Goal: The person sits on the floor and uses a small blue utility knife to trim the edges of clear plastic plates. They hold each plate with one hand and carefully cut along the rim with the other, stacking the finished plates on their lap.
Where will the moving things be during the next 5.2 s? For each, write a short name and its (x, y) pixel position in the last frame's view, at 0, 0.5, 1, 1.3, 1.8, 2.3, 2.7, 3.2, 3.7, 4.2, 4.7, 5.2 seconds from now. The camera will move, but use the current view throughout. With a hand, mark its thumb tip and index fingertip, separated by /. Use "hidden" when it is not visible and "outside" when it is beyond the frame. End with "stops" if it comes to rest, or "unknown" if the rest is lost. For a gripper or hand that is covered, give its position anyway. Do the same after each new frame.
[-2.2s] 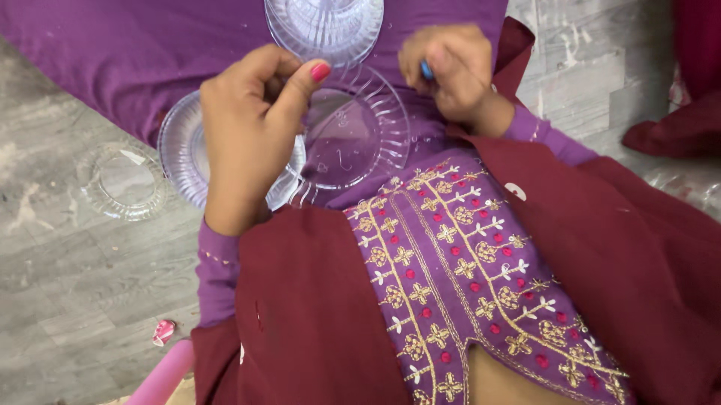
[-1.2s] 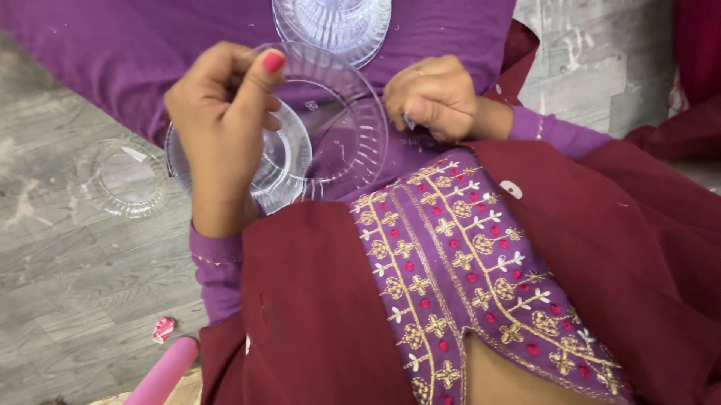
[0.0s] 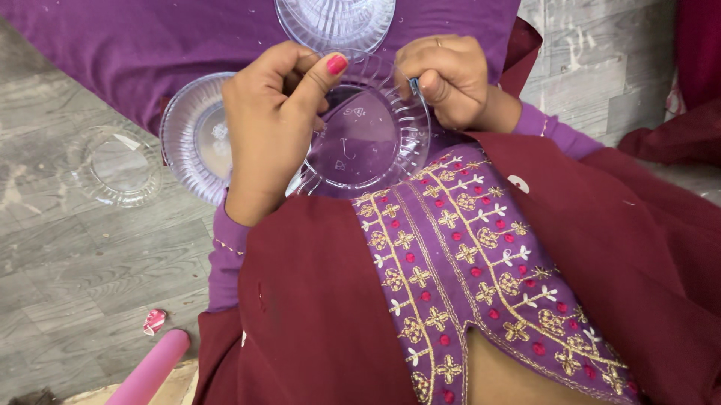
small blue utility knife: (413, 85) (424, 96) (450, 84) (413, 40) (405, 55) (402, 31) (429, 24) (418, 21) outside (393, 19) (404, 41) (426, 80)
clear plastic plate: (356, 127) (361, 130) (346, 120) (358, 116) (362, 120) (363, 114) (316, 56) (330, 50) (348, 79) (363, 93) (364, 103) (334, 88)
left hand: (338, 57)/(329, 80) (348, 61)/(339, 78) (314, 45)/(311, 70) (338, 47)/(327, 69) (342, 48)/(330, 71) (348, 45)/(330, 71) outside/(253, 14) outside (354, 11)/(331, 14) (379, 24)/(361, 20) (385, 39)/(368, 32) (342, 4)/(334, 5)
right hand: (424, 81)/(404, 82) (436, 93)/(412, 95) (462, 81)/(434, 84) (427, 27)/(415, 17) (418, 53)/(416, 48) (415, 21)/(416, 35) (444, 6)/(422, 12) (386, 45)/outside outside (409, 16)/(396, 9) (417, 46)/(414, 33) (440, 68)/(438, 55)

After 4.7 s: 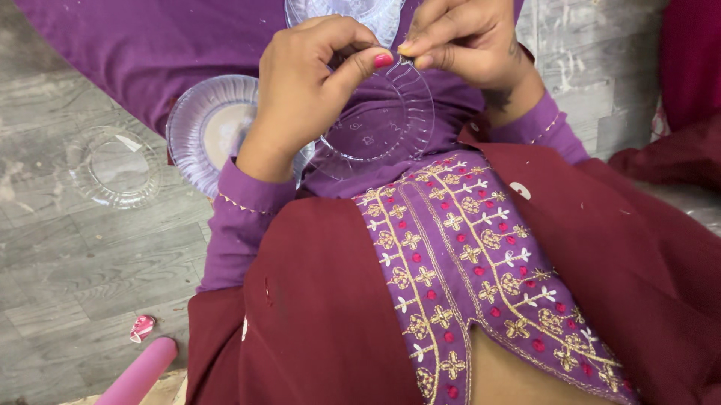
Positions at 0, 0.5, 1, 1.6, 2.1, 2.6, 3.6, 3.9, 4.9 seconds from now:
small blue utility knife: (404, 58) (424, 95) (393, 29) (399, 49) (429, 82) (389, 41) (422, 56) (426, 56) hidden
clear plastic plate: (365, 115) (336, 99) (336, 99) (355, 112) (336, 106) (347, 108) (324, 59) (324, 53) (352, 38)
left hand: (387, 55)/(371, 49) (348, 21)/(339, 23) (331, 27)/(324, 31) (358, 50)/(349, 44) (326, 30)/(324, 31) (340, 47)/(334, 48) (223, 6)/(237, 12) (220, 11)/(234, 15) unknown
right hand: (416, 64)/(414, 51) (437, 84)/(436, 73) (406, 28)/(397, 10) (414, 45)/(409, 36) (439, 75)/(437, 60) (402, 40)/(402, 36) (404, 7)/(396, 14) (392, 9)/(394, 14) unknown

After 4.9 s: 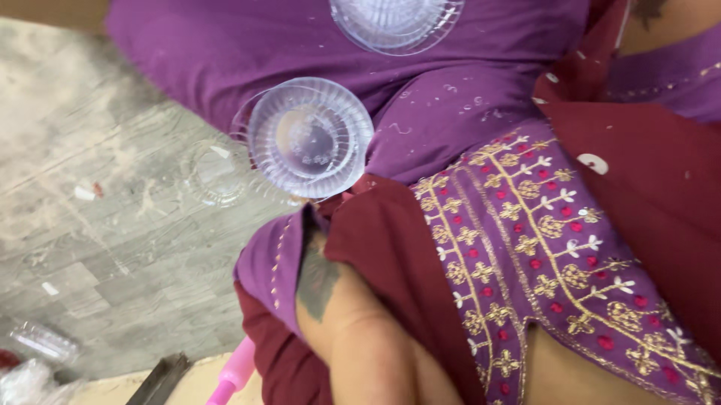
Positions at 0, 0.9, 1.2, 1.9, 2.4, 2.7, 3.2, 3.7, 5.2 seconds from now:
small blue utility knife: hidden hidden outside (437, 96) (460, 87) (455, 94) (459, 95) (458, 98) (490, 47)
clear plastic plate: (302, 139) (305, 137) (310, 126) (360, 130) (378, 138) (383, 138) (385, 134) (390, 135) (370, 75)

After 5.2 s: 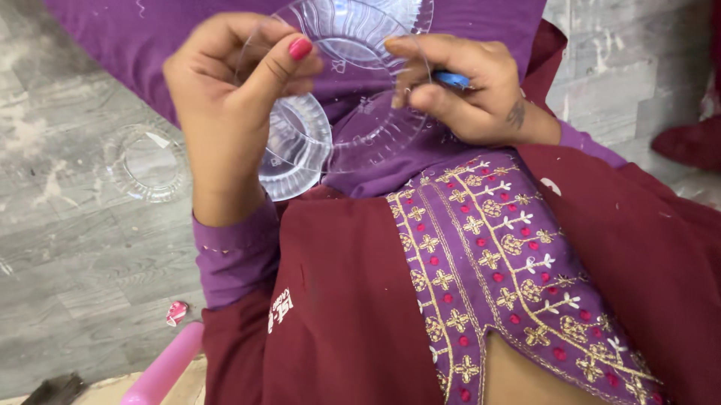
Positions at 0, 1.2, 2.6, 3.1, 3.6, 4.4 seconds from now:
small blue utility knife: (453, 80) (448, 104) (509, 93) (504, 69) (491, 25) (460, 54)
clear plastic plate: (336, 85) (370, 138) (387, 113) (273, 113) (151, 171) (151, 171)
clear plastic plate: (273, 144) (273, 144) (273, 144) (273, 144) (273, 144) (317, 104)
left hand: (298, 38)/(281, 28) (362, 94)/(352, 84) (322, 62)/(327, 39) (227, 59)/(239, 75) unknown
right hand: (427, 108)/(395, 41) (460, 115)/(406, 74) (452, 91)/(438, 24) (473, 79)/outside outside/(516, 0) (422, 70)/(399, 17)

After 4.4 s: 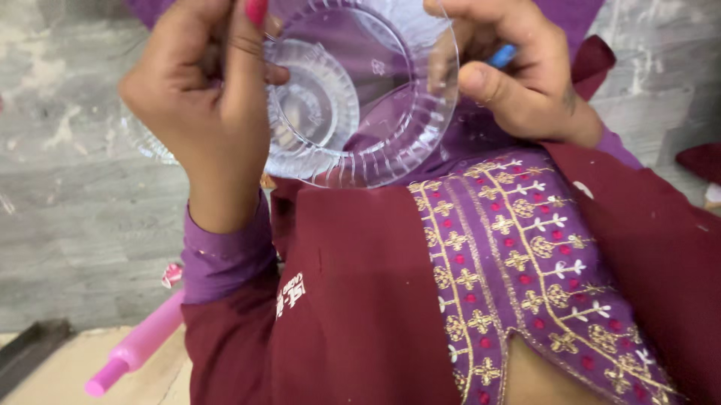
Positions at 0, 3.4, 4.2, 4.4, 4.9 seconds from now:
small blue utility knife: (502, 56) (505, 3) hidden hidden hidden
clear plastic plate: (355, 84) outside (430, 83) (439, 91) (449, 102)
left hand: (246, 2)/(251, 9) outside (428, 2)/(418, 13) (445, 16)/(449, 14) (479, 34)/(466, 32)
right hand: (462, 67)/(448, 9) outside (508, 16)/(481, 38) (501, 29)/(477, 50) (500, 43)/(477, 63)

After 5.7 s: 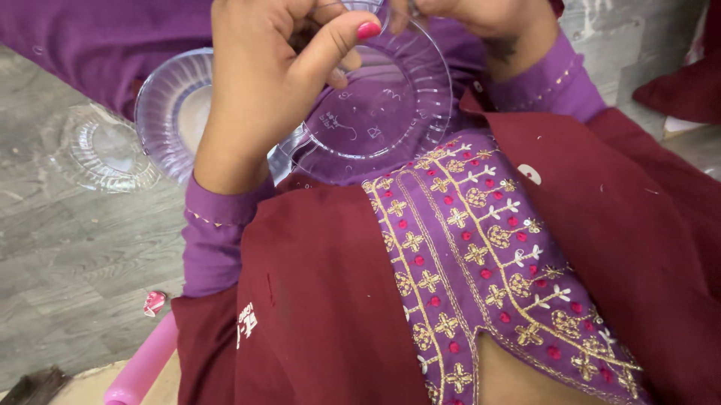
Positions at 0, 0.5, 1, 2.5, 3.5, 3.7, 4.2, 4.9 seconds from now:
small blue utility knife: hidden (424, 44) (432, 61) (438, 79) (431, 72) (425, 61) (474, 7) (428, 55)
clear plastic plate: (367, 99) (373, 109) (374, 116) (375, 125) (369, 124) (371, 116) (365, 107) (372, 112)
left hand: (364, 18)/(352, 31) (388, 38)/(372, 52) (394, 55)/(377, 60) (406, 71)/(387, 76) (397, 63)/(379, 73) (389, 55)/(373, 67) (356, 35)/(351, 48) (367, 49)/(360, 62)
right hand: (424, 24)/(410, 47) (434, 34)/(416, 59) (441, 50)/(423, 72) (448, 67)/(426, 85) (467, 132)/(423, 72) (442, 53)/(418, 66) outside/(455, 22) (439, 49)/(427, 62)

